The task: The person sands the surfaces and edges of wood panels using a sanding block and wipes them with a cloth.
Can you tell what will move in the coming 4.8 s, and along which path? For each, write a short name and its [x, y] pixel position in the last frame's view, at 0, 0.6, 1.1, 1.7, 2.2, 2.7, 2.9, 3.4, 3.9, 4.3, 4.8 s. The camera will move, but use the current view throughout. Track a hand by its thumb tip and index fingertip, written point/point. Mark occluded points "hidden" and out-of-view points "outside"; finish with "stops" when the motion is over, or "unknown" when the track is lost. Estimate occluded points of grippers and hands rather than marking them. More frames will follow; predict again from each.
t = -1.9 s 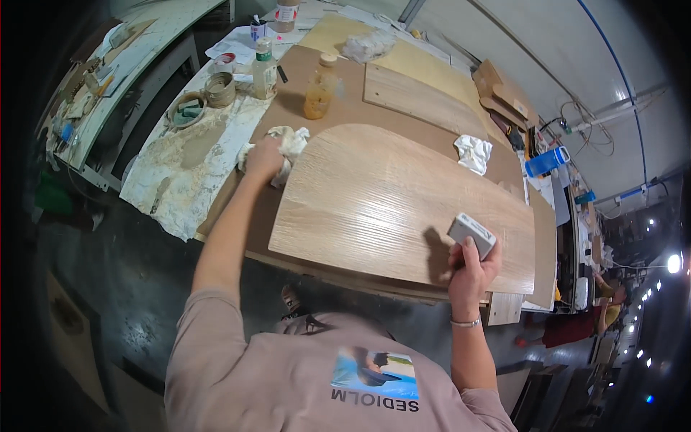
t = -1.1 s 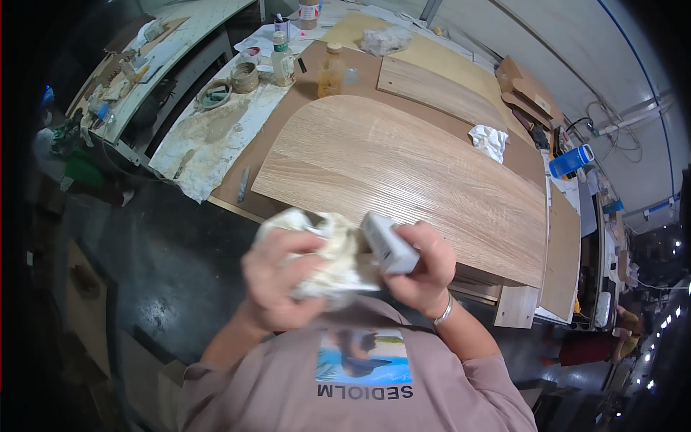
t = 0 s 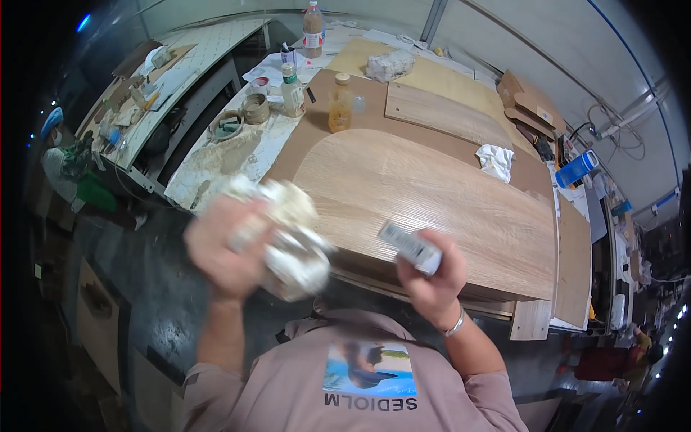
grey sanding block: [410, 247] [424, 200] [432, 203] [409, 211] [256, 134] [119, 171] [140, 187] [213, 197] [365, 176] [420, 153] [364, 119]
large stained white cloth: [281, 238] [314, 154] [313, 172] [368, 207] [271, 170] [161, 205] [182, 218] [236, 231] [359, 202] [309, 203] [278, 199]
wood panel with rounded corner: [423, 211] [423, 211] [423, 211] [423, 211] [423, 211] [432, 216] [436, 164] [423, 210] [427, 199] [427, 199] [405, 197]
left hand: [282, 225]/[268, 204] [326, 133]/[331, 117] [292, 191]/[293, 163] [378, 233]/[411, 194] [241, 153]/[247, 117] [112, 188]/[111, 178] [122, 210]/[121, 194] [194, 218]/[191, 186] [365, 203]/[356, 160] [307, 205]/[297, 166] [300, 226]/[312, 194]
right hand: [401, 254]/[417, 232] [420, 200]/[428, 198] [428, 205]/[435, 202] [394, 221]/[405, 197] [416, 270]/[437, 228] [500, 227]/[510, 211] [506, 126]/[520, 126] [450, 169]/[459, 155] [402, 198]/[393, 147] [421, 163]/[413, 146] [356, 119]/[363, 118]

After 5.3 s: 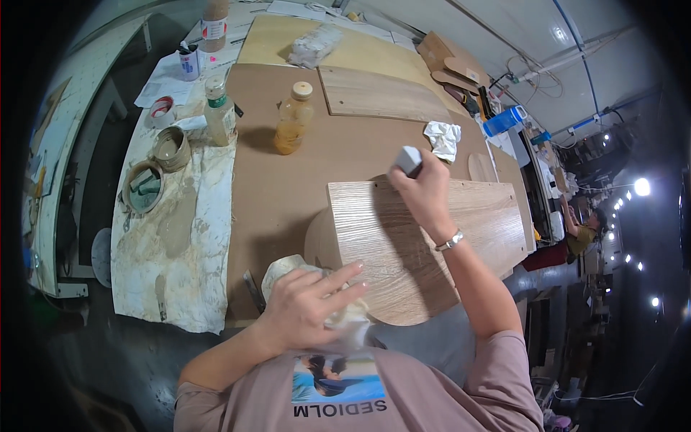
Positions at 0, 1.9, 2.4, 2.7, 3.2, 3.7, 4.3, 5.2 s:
grey sanding block: [406, 162] [519, 173] [519, 197] [515, 193] [520, 191] [535, 261] [530, 241] [504, 283]
large stained white cloth: [318, 297] [469, 229] [468, 229] [468, 231] [471, 231] [473, 230] [466, 202] [392, 184]
wood panel with rounded corner: [426, 246] [451, 227] [451, 227] [451, 227] [451, 227] [451, 227] [445, 227] [415, 229]
left hand: [351, 323]/[365, 287] [472, 253]/[474, 225] [471, 253]/[467, 225] [471, 253]/[466, 224] [473, 251]/[470, 222] [474, 247]/[471, 215] [463, 205]/[474, 178] [401, 181]/[400, 160]
right hand: [389, 169]/[399, 165] [509, 177]/[508, 175] [516, 199]/[515, 190] [512, 197]/[511, 188] [517, 196]/[515, 190] [533, 268]/[532, 259] [527, 247]/[527, 240] [503, 279]/[511, 278]

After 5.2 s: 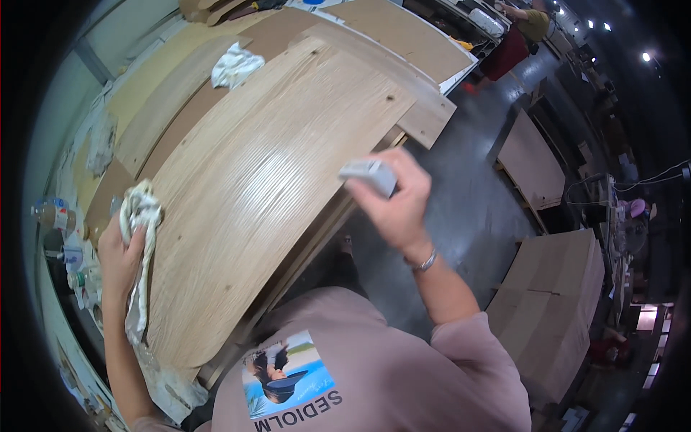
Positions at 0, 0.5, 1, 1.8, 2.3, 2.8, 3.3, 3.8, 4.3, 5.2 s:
grey sanding block: [368, 176] [223, 371] [286, 276] [396, 79] [299, 62] [304, 55] [136, 282] [174, 371] [113, 320] [133, 330]
large stained white cloth: [140, 232] [159, 236] [157, 234] [142, 234] [326, 138] [238, 301] [224, 232] [215, 210] [212, 201] [220, 193]
wood panel with rounded corner: [265, 184] [261, 195] [261, 192] [254, 190] [242, 195] stops
left hand: [138, 225]/[132, 205] [156, 205]/[147, 194] [154, 208]/[144, 199] [139, 219]/[133, 204] [368, 169]/[371, 127] [239, 294]/[217, 259] [168, 314]/[126, 308] [184, 368]/[166, 371] [127, 327]/[112, 321] [135, 334]/[118, 320]
right hand: [361, 172]/[373, 158] [229, 368]/[207, 356] [271, 276]/[279, 265] [377, 84]/[383, 77] [299, 61]/[291, 65] [301, 54]/[291, 62] [254, 226]/[188, 179] [260, 256]/[210, 227] [265, 255]/[219, 225] [265, 255]/[224, 224]

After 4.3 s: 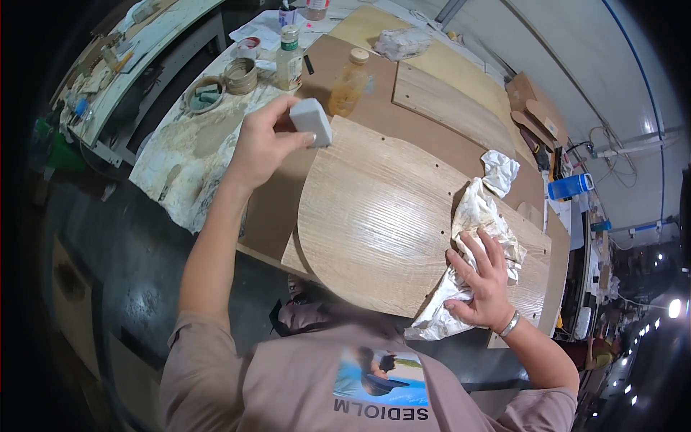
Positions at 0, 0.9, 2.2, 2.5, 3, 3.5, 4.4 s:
grey sanding block: [311, 122] [304, 154] [276, 168] [294, 226] [530, 281] [518, 283] [512, 288]
large stained white cloth: [473, 248] [477, 252] [477, 250] [476, 253] [469, 249] [358, 154] [478, 205]
left hand: [309, 146]/[307, 120] [301, 158]/[309, 128] [275, 185]/[277, 149] [297, 245]/[307, 209] [465, 297]/[504, 254] [311, 156]/[324, 138] [443, 258]/[472, 225]
right hand: [444, 302]/[451, 255] [444, 303]/[452, 258] [444, 300]/[452, 256] [446, 301]/[457, 253] [520, 286]/[529, 270] [513, 284]/[519, 271] [504, 294]/[515, 280]

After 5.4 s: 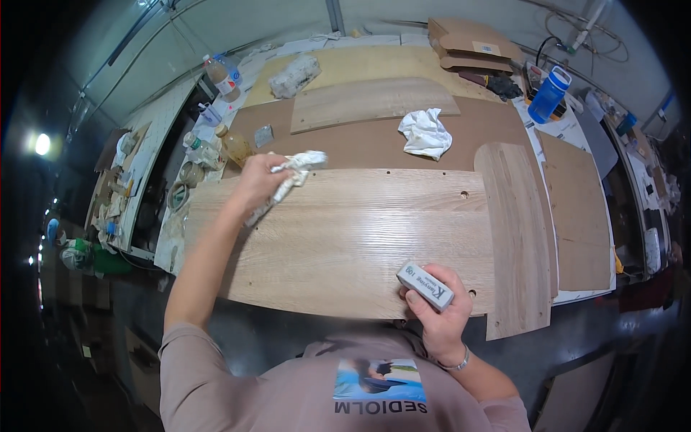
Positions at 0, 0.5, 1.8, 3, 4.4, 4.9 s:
grey sanding block: [425, 286] [431, 285] [427, 297] [419, 324] [442, 313] [489, 157]
large stained white cloth: [289, 175] [327, 174] [384, 231] [485, 229] [299, 172] [287, 334]
wood panel with rounded corner: [340, 240] [340, 240] [340, 240] [340, 240] [340, 240] [357, 227]
left hand: [285, 170]/[284, 165] [325, 171]/[324, 163] [342, 276]/[363, 258] [486, 233]/[492, 225] [263, 152]/[254, 163] [272, 315]/[279, 315]
right hand: [407, 292]/[421, 270] [412, 289]/[427, 270] [413, 305]/[429, 273] [405, 330]/[422, 298] [431, 314]/[440, 287] [486, 149]/[486, 150]

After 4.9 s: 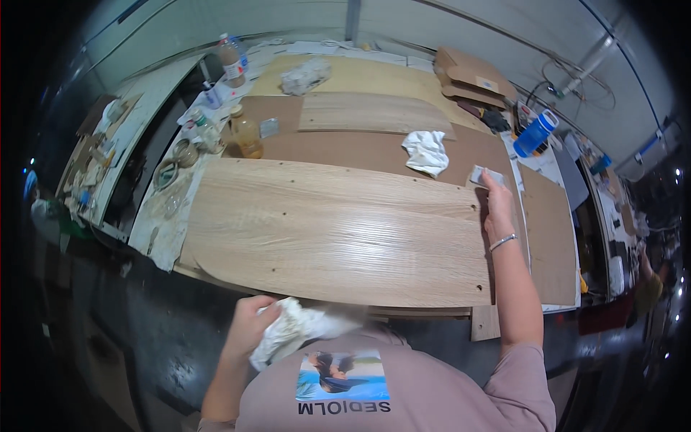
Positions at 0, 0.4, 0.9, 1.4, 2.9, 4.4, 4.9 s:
grey sanding block: [486, 178] [493, 185] [498, 194] [495, 194] [554, 284] [528, 316] [525, 321]
large stained white cloth: [294, 329] [312, 331] [271, 174] [253, 148] [352, 338] [472, 310] [468, 312]
wood panel with rounded corner: [345, 232] [344, 227] [348, 229] [344, 233] [402, 263] [471, 252] [473, 252]
left hand: [280, 309]/[285, 309] [283, 299]/[292, 308] [273, 184]/[277, 169] [257, 147]/[259, 140] [364, 318]/[361, 326] [476, 293]/[467, 284] [474, 295]/[460, 293]
right hand: [486, 171]/[483, 172] [491, 179]/[488, 182] [496, 186]/[493, 185] [494, 186]/[492, 186] [555, 283]/[553, 282] [530, 313]/[527, 312] [527, 318]/[524, 317]

